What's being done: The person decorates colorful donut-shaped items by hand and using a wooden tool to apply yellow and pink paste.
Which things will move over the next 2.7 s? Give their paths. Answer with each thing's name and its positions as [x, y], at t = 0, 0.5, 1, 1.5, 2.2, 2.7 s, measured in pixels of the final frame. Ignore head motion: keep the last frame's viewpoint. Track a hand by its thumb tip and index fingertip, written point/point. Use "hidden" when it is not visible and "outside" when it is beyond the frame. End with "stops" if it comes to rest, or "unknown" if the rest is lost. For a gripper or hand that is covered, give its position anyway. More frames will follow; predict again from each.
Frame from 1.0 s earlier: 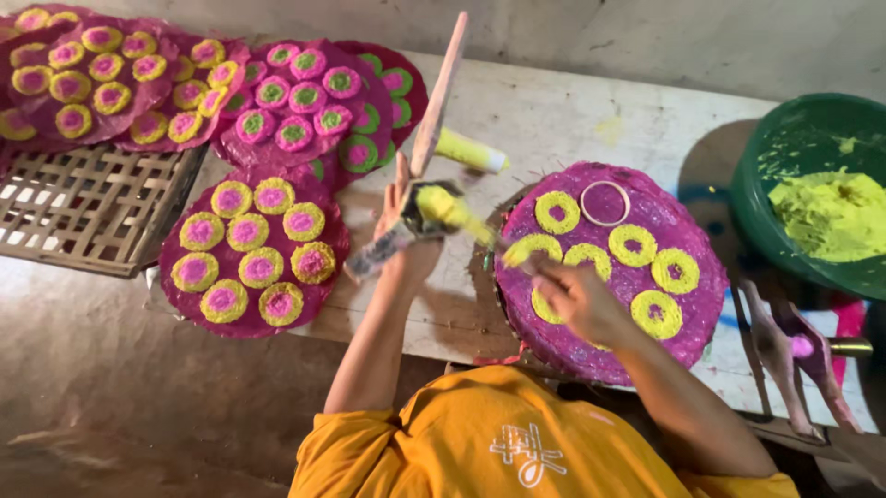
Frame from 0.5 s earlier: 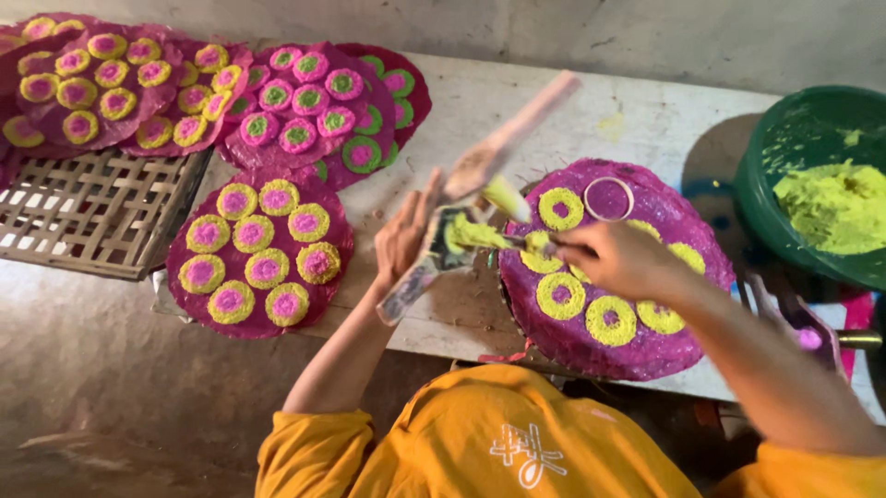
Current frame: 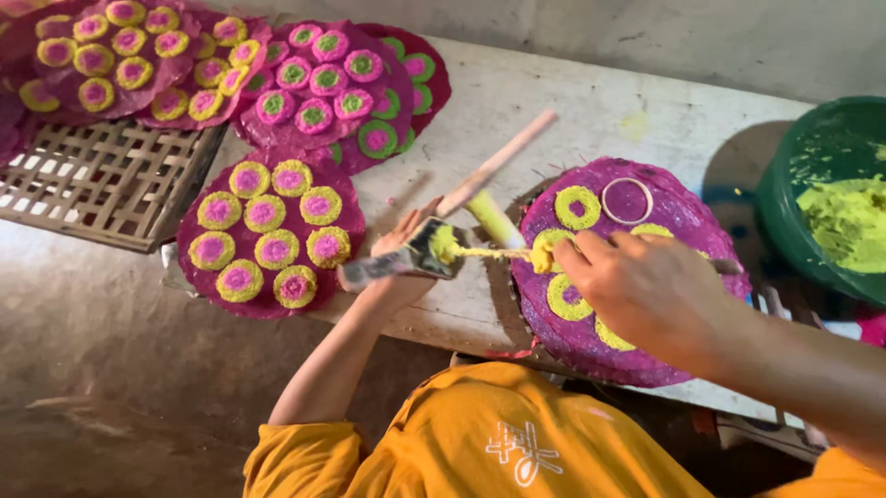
wooden dough press with plunger: [435, 238] [424, 213] [492, 198] [527, 219] [711, 345] [632, 297]
wooden-handled paste spatula: [561, 256] [584, 252] [565, 231] [868, 236] outside outside
left hand: [460, 260]/[455, 217] [465, 214]/[443, 177] [503, 216]/[505, 180] [552, 244]/[548, 228] [675, 362]/[668, 331] [615, 333]/[628, 300]
right hand: [582, 281]/[562, 261] [589, 277]/[579, 252] [581, 269]/[578, 263] [864, 268]/[871, 244] [812, 353]/[824, 293] [706, 368]/[655, 293]

